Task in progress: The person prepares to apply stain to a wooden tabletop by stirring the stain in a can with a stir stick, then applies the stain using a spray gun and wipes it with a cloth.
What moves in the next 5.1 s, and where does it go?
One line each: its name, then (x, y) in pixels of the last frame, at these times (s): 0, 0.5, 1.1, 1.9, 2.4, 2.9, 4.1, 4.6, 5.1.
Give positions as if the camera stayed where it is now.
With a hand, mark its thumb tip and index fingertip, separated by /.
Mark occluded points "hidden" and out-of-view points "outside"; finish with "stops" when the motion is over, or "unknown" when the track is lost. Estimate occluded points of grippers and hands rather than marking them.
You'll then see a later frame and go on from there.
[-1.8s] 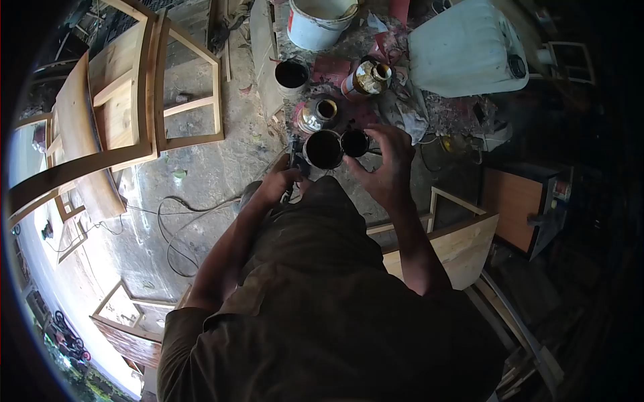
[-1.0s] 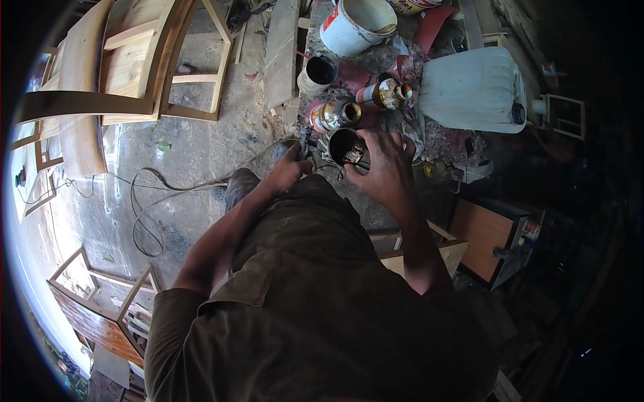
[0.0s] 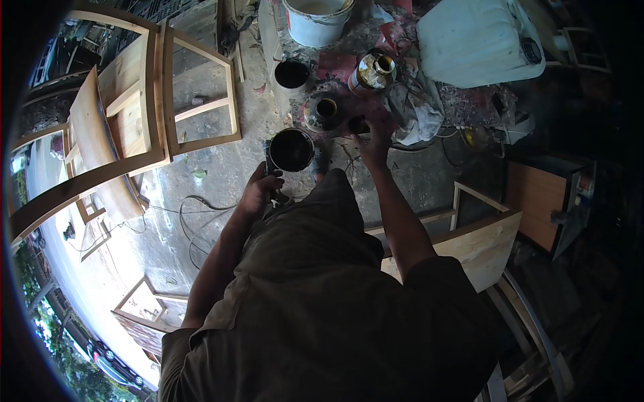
spray gun with paint cup and hose: (287, 155) (278, 157) (271, 154) (272, 160) (273, 160) (274, 160) (273, 167) (276, 166) (285, 164)
stained metal bottle with red label: (372, 74) (375, 70) (384, 146) (375, 146) (374, 145) (374, 145) (379, 80) (371, 77) (371, 77)
left hand: (276, 183)/(283, 168) (271, 187)/(279, 169) (265, 180)/(271, 164) (270, 189)/(274, 172) (268, 187)/(275, 173) (269, 187)/(274, 174) (271, 195)/(277, 173) (272, 191)/(278, 168) (279, 187)/(286, 171)
right hand: (356, 137)/(367, 120) (356, 83)/(385, 60) (374, 161)/(398, 136) (365, 161)/(387, 137) (365, 163)/(385, 138) (364, 164)/(384, 138) (359, 91)/(397, 73) (357, 131)/(371, 112) (353, 133)/(366, 116)

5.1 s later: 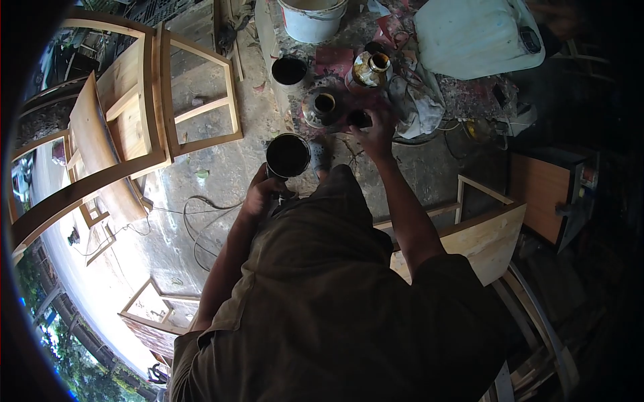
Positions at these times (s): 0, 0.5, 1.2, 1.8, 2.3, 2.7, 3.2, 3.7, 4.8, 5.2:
spray gun with paint cup and hose: (285, 161) (306, 148) (308, 146) (309, 144) (280, 150) (272, 154) (266, 164) (275, 153) stops
small stained measuring cup: (359, 120) (358, 130) (322, 154) (333, 142) (357, 120) stops
stained metal bottle with red label: (369, 72) (369, 72) (369, 72) (369, 72) (369, 72) (371, 71) (388, 79) (378, 140) stops
left hand: (279, 184)/(286, 168) (292, 173)/(296, 161) (296, 175)/(297, 162) (293, 169)/(299, 155) (272, 180)/(279, 163) (268, 182)/(274, 164) (266, 190)/(274, 170) (270, 176)/(278, 160) (270, 184)/(278, 162) (271, 182)/(276, 164)
right hand: (354, 128)/(365, 110) (352, 148)/(364, 116) (316, 167)/(304, 135) (328, 161)/(334, 127) (353, 130)/(365, 111) (367, 88)/(395, 71) (367, 94)/(396, 69) (369, 156)/(393, 132) (368, 160)/(386, 139) (368, 160)/(386, 136)

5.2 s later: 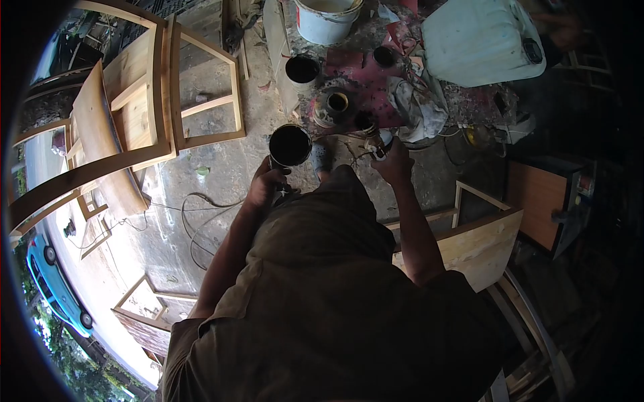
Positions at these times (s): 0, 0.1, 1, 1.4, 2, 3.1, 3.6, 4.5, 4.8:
spray gun with paint cup and hose: (286, 151) (286, 151) (288, 151) (289, 152) (285, 155) (284, 156) (306, 145) (313, 138) (309, 138)
small stained measuring cup: (363, 121) (363, 121) (363, 121) (363, 121) (363, 121) (365, 122) (373, 129) (319, 147) (313, 143)
stained metal bottle with red label: (379, 142) (380, 142) (380, 142) (379, 141) (392, 90) (373, 73) stops
left hand: (281, 176)/(285, 160) (281, 177)/(285, 160) (282, 176)/(287, 161) (283, 178)/(290, 158) (281, 180)/(286, 162) (282, 181)/(289, 158) (294, 168)/(298, 153) (296, 170)/(298, 156) (294, 169)/(297, 158)
right hand: (373, 161)/(392, 138) (374, 161)/(393, 137) (373, 162)/(394, 137) (374, 159)/(394, 133) (371, 105)/(409, 83) (358, 132)/(370, 113) (367, 143)/(380, 115) (316, 160)/(309, 128) (312, 157)/(306, 127)

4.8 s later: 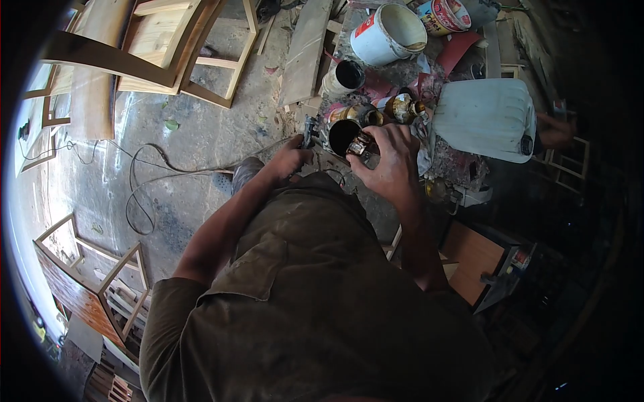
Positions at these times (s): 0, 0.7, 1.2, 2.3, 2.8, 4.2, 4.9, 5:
spray gun with paint cup and hose: (334, 138) (335, 135) (304, 127) (272, 108) (259, 111) (102, 209) (116, 165) (122, 169)
small stained measuring cup: (360, 146) (390, 132) (422, 106) hidden hidden hidden hidden hidden
left hand: (309, 160)/(311, 151) (309, 154)/(313, 144) (289, 153)/(294, 138) (269, 136)/(272, 124) (253, 141)/(257, 124) (116, 229)/(119, 215) (128, 178)/(133, 167) (135, 178)/(139, 171)
right hand: (355, 158)/(367, 131) (386, 134)/(393, 124) (419, 112)/(427, 100) (415, 148)/(415, 148) (400, 147)/(403, 148) (270, 171)/(279, 166) (257, 67)/(262, 67) (257, 59)/(261, 59)

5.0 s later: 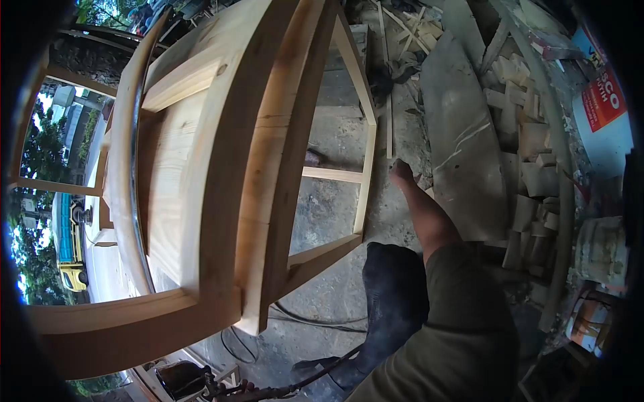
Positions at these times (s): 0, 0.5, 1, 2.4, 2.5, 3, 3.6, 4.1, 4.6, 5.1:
spray gun with paint cup and hose: (187, 380) (232, 364) (204, 381) hidden hidden hidden hidden hidden hidden hidden
long thin wooden strip: (388, 100) (390, 98) (408, 128) (389, 370) stops
left hand: (211, 399)/(219, 382) (239, 375)/(243, 358) (233, 396)/(235, 378) unknown
right hand: (390, 167)/(396, 166) (384, 149)/(389, 147) (411, 197)/(417, 189) unknown

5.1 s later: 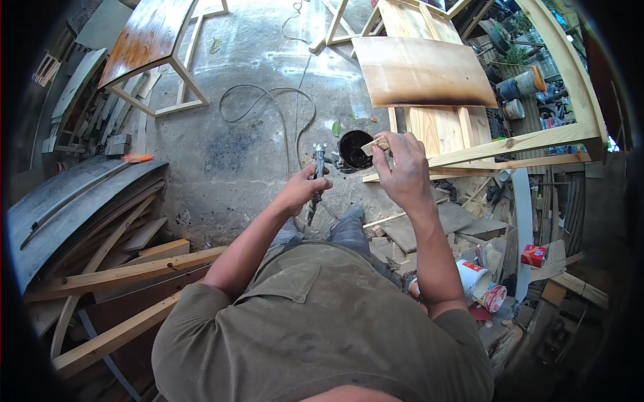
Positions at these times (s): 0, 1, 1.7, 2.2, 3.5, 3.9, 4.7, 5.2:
spray gun with paint cup and hose: (344, 155) (351, 128) (353, 121) (352, 120) (360, 139) (389, 166) (420, 207) (425, 213)
short wooden stir stick: (374, 146) (379, 111) (387, 108) (383, 108) (423, 163) (434, 233) (422, 337) (427, 321)
left hand: (330, 183)/(328, 177) (340, 155)/(337, 152) (342, 148)/(340, 144) (341, 148)/(339, 144) (342, 163)/(343, 158) (368, 188)/(368, 181) (404, 224)/(406, 216) (412, 232)/(412, 223)
right hand: (374, 149)/(379, 138) (381, 117)/(384, 106) (387, 110)/(391, 102) (384, 110)/(390, 102) (438, 176)/(437, 176) (445, 253)/(439, 251) (419, 345)/(417, 342) (428, 320)/(427, 323)

